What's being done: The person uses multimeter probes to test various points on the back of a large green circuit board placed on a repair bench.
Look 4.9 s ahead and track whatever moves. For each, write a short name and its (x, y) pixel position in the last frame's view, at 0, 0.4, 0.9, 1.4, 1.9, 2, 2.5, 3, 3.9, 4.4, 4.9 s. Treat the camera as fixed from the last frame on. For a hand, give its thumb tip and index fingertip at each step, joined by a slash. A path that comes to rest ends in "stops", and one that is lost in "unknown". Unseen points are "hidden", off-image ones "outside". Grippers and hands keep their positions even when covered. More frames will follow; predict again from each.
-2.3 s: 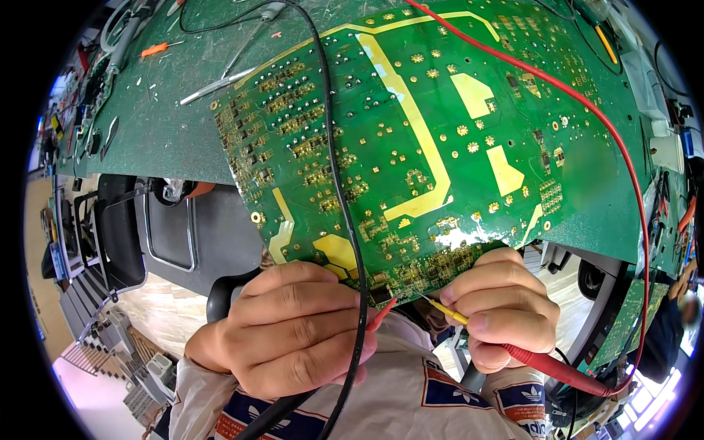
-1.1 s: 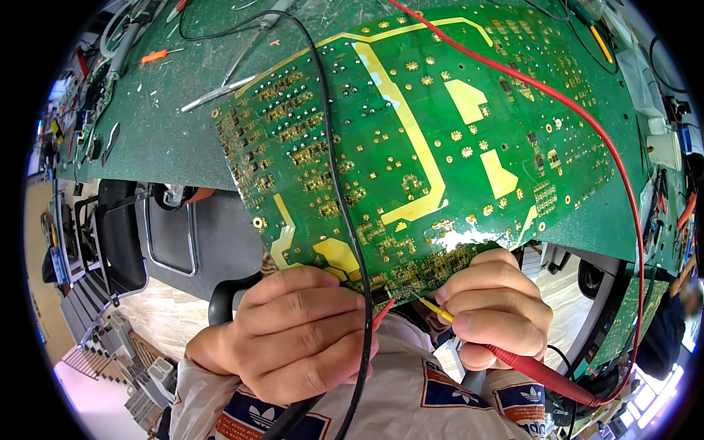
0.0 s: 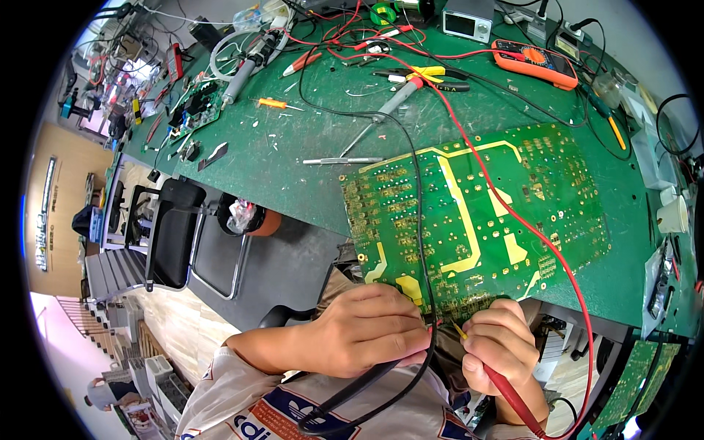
red multimeter probe with yellow tip: (495, 377) (506, 378) (508, 375) (508, 375) (510, 374) (509, 375) (500, 371) (501, 367) (506, 375) (506, 375) (494, 380)
left hand: (422, 353)/(428, 333) (419, 355)/(414, 338) (420, 355)/(412, 340) (421, 354)/(413, 340) (420, 353)/(414, 339) (419, 356)/(415, 340) (428, 351)/(423, 336) (425, 353)/(420, 337) (419, 353)/(412, 341) (420, 354)/(413, 340) (423, 351)/(420, 336)
right hand: (452, 354)/(466, 344) (454, 359)/(470, 343) (456, 363)/(474, 342) (456, 367)/(475, 342) (457, 368)/(474, 341) (456, 366)/(474, 341) (458, 358)/(472, 344) (460, 358)/(473, 340) (453, 372)/(472, 343) (462, 365)/(476, 345) (457, 354)/(470, 347)

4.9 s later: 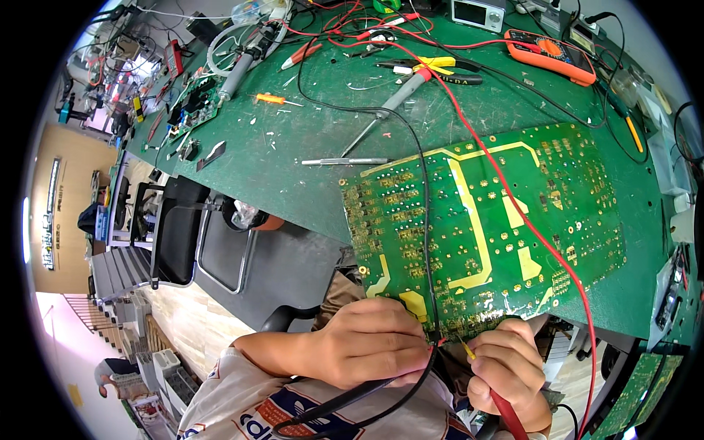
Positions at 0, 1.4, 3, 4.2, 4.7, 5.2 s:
red multimeter probe with yellow tip: (497, 398) (531, 384) (527, 387) (528, 385) (529, 385) (521, 384)
black multimeter probe with red tip: (376, 383) (387, 384) (385, 385) (384, 385) (385, 385) (393, 388)
left hand: (426, 366)/(423, 353) (432, 381)/(436, 351) (436, 378)/(436, 350) (435, 379)/(436, 350) (435, 379)/(436, 350) (431, 371)/(444, 351)
right hand: (461, 369)/(475, 365) (478, 372)/(499, 355) (476, 370)/(495, 355) stops

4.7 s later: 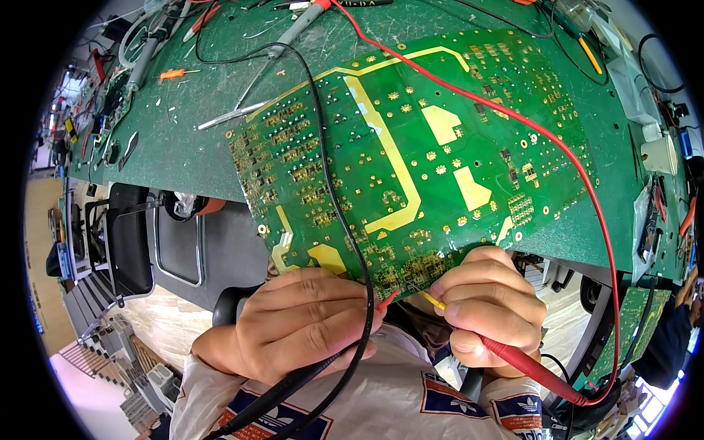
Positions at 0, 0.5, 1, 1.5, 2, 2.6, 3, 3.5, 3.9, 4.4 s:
red multimeter probe with yellow tip: (498, 346) (488, 347) (499, 349) (498, 349) (498, 345) (481, 352) (495, 347) (497, 349) (491, 355) (480, 355)
black multimeter probe with red tip: (316, 366) (331, 367) (319, 372) (318, 368) (319, 367) (336, 360) (318, 365) (318, 367) (315, 372) (331, 359)
left hand: (377, 351)/(369, 315) (373, 339)/(378, 315) (374, 337)/(375, 319) (377, 340)/(368, 319) (377, 336)/(372, 319) (379, 334)/(379, 313) (373, 341)/(369, 314) (372, 342)/(369, 315) (374, 344)/(368, 322) (376, 332)/(379, 311)

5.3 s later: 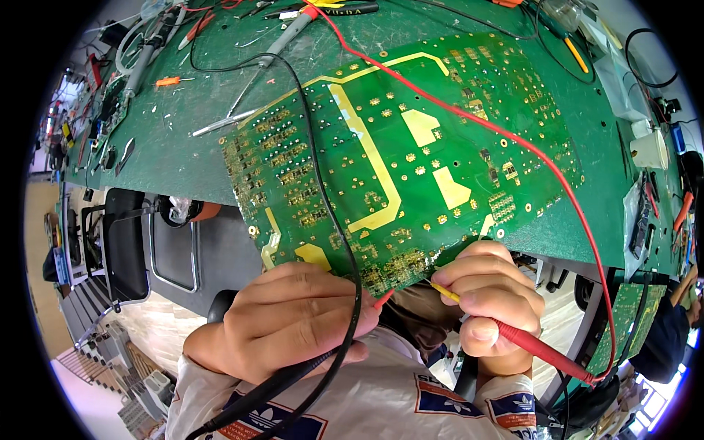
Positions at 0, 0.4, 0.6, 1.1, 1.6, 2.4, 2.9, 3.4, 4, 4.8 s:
black multimeter probe with red tip: (305, 366) (329, 361) (330, 359) (329, 360) (332, 361) (335, 357) (328, 354) stops
left hand: (365, 355)/(366, 313) (383, 321)/(372, 312) (384, 326)/(373, 313) (384, 326)/(376, 309) (385, 326)/(375, 311) (383, 326)/(386, 303) (374, 328)/(380, 300) (377, 333)/(377, 303) (377, 331)/(377, 307) (377, 327)/(383, 304)
right hand: (455, 329)/(460, 299) (442, 320)/(456, 298) (439, 314)/(456, 297) (436, 315)/(456, 297) (434, 326)/(452, 297) (440, 309)/(450, 291) (446, 312)/(453, 291) (444, 313)/(455, 296) (437, 311)/(453, 293) (447, 316)/(456, 292)

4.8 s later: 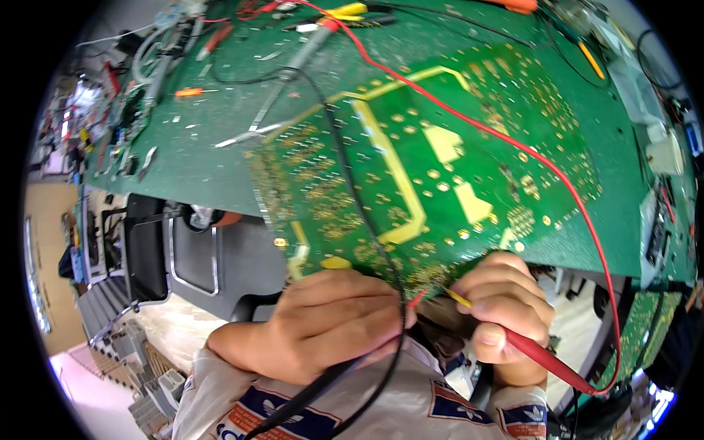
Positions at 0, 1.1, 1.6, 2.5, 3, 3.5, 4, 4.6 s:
red multimeter probe with yellow tip: (517, 341) (506, 350) (546, 314) (147, 193) (158, 113) (170, 114) (172, 118) (171, 134)
black multimeter probe with red tip: (345, 365) (351, 361) (337, 334) (85, 180) (126, 92) (145, 94) (151, 96) (148, 111)
left hand: (397, 337)/(403, 315) (396, 339)/(403, 312) (398, 324)/(410, 300) (94, 167)/(118, 160) (137, 91)/(148, 98) (151, 88)/(167, 89) (154, 93)/(170, 88) (151, 112)/(165, 106)
right hand: (464, 327)/(473, 304) (457, 331)/(472, 304) (512, 309)/(495, 294) outside/(314, 431) outside outside/(304, 439) outside/(298, 426) (392, 341)/(395, 328)

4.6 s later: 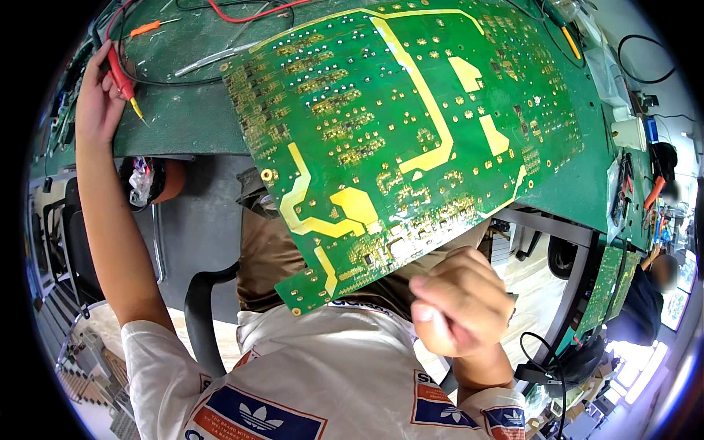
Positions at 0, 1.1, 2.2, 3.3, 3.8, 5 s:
red multimeter probe with yellow tip: (120, 77) (124, 75) (123, 79) (122, 85) (158, 146) (581, 222)
black multimeter probe with red tip: (101, 49) (104, 47) (104, 49) (99, 57) (70, 123) (212, 323)
right hand: (406, 296)/(412, 278) (404, 282)/(387, 277) (394, 284)/(384, 281) (411, 312)/(399, 311) (473, 226)/(443, 148) (606, 209)/(582, 210)

